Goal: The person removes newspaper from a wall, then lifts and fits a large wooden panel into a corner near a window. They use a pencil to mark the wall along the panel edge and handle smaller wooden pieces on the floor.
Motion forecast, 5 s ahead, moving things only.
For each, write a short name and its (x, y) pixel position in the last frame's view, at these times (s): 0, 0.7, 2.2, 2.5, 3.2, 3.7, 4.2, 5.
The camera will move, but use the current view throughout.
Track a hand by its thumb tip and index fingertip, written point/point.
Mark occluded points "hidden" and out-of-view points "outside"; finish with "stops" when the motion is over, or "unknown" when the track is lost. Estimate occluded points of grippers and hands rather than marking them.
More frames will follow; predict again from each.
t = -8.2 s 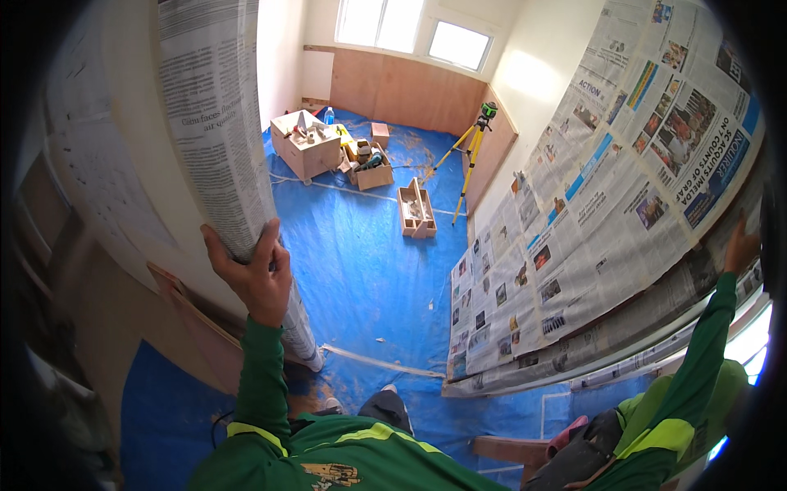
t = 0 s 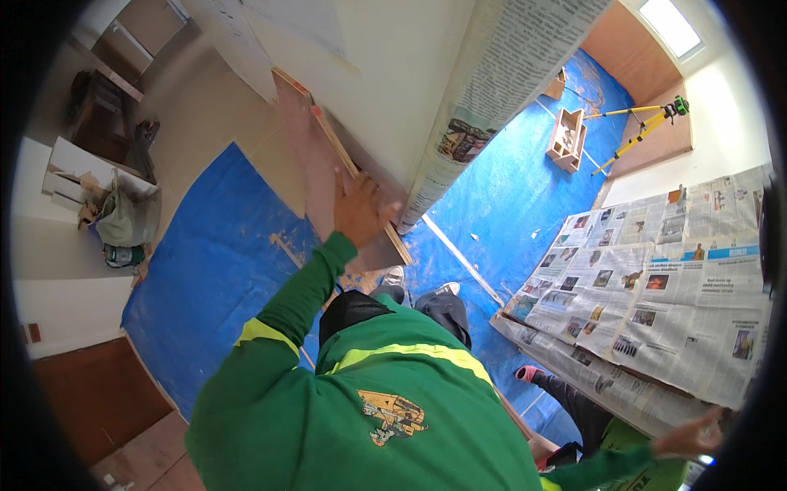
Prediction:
large plywood panel: (344, 206) (351, 208) (612, 195) (628, 133) (621, 45) (627, 18) outside (570, 4)
left hand: (396, 202)/(379, 192) (389, 192)/(371, 167) (580, 137)/(556, 135) (574, 53)/(550, 43) outside outside outside outside/(527, 5)

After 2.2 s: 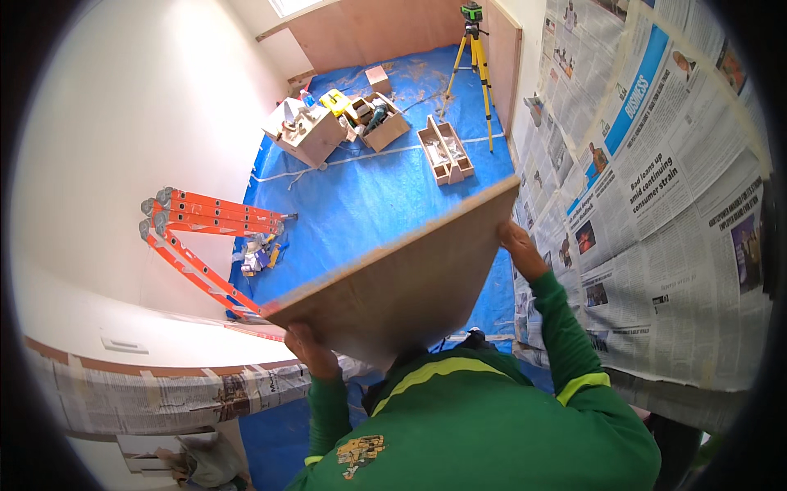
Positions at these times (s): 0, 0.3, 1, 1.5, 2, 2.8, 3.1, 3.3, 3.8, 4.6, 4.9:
large plywood panel: (400, 285) (369, 200) (324, 92) (325, 40) (308, 43) (314, 69) (323, 58) (322, 45) (329, 7) outside outside
left hand: (289, 324)/(303, 309) (247, 242)/(252, 228) (235, 130)/(240, 128) (249, 78)/(247, 84) (258, 91)/(262, 91) (282, 111)/(298, 106) (290, 105)/(309, 97) (297, 91)/(317, 84) (308, 48)/(327, 39) (353, 18)/(370, 17) (364, 23)/(381, 22)
right hand: (501, 221)/(489, 215) (450, 138)/(440, 136) (389, 57)/(388, 56) (379, 13)/(374, 17) (334, 7)/(334, 10) (339, 34)/(341, 29) (354, 16)/(356, 11) outside outside outside outside

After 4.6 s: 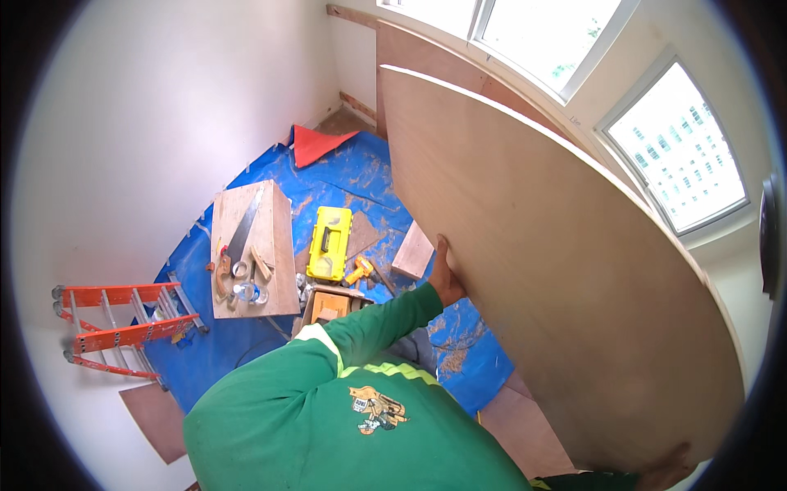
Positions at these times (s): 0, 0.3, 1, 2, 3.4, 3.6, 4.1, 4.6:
large plywood panel: (559, 270) (577, 267) (514, 127) (386, 44) (344, 45) (346, 42) (353, 39) (352, 38)
left hand: (437, 235)/(477, 248) (455, 241)/(488, 254) (423, 159)/(454, 166) (392, 80)/(414, 96) (375, 53)/(376, 64) (366, 55)/(378, 70) (364, 26)/(359, 40) (347, 25)/(350, 17)
right hand: (694, 442)/(687, 441) (713, 360)/(708, 360) (621, 113)/(630, 103) outside (343, 20)/(349, 20) (358, 27)/(360, 21) (390, 85)/(401, 83) (379, 50)/(390, 52)

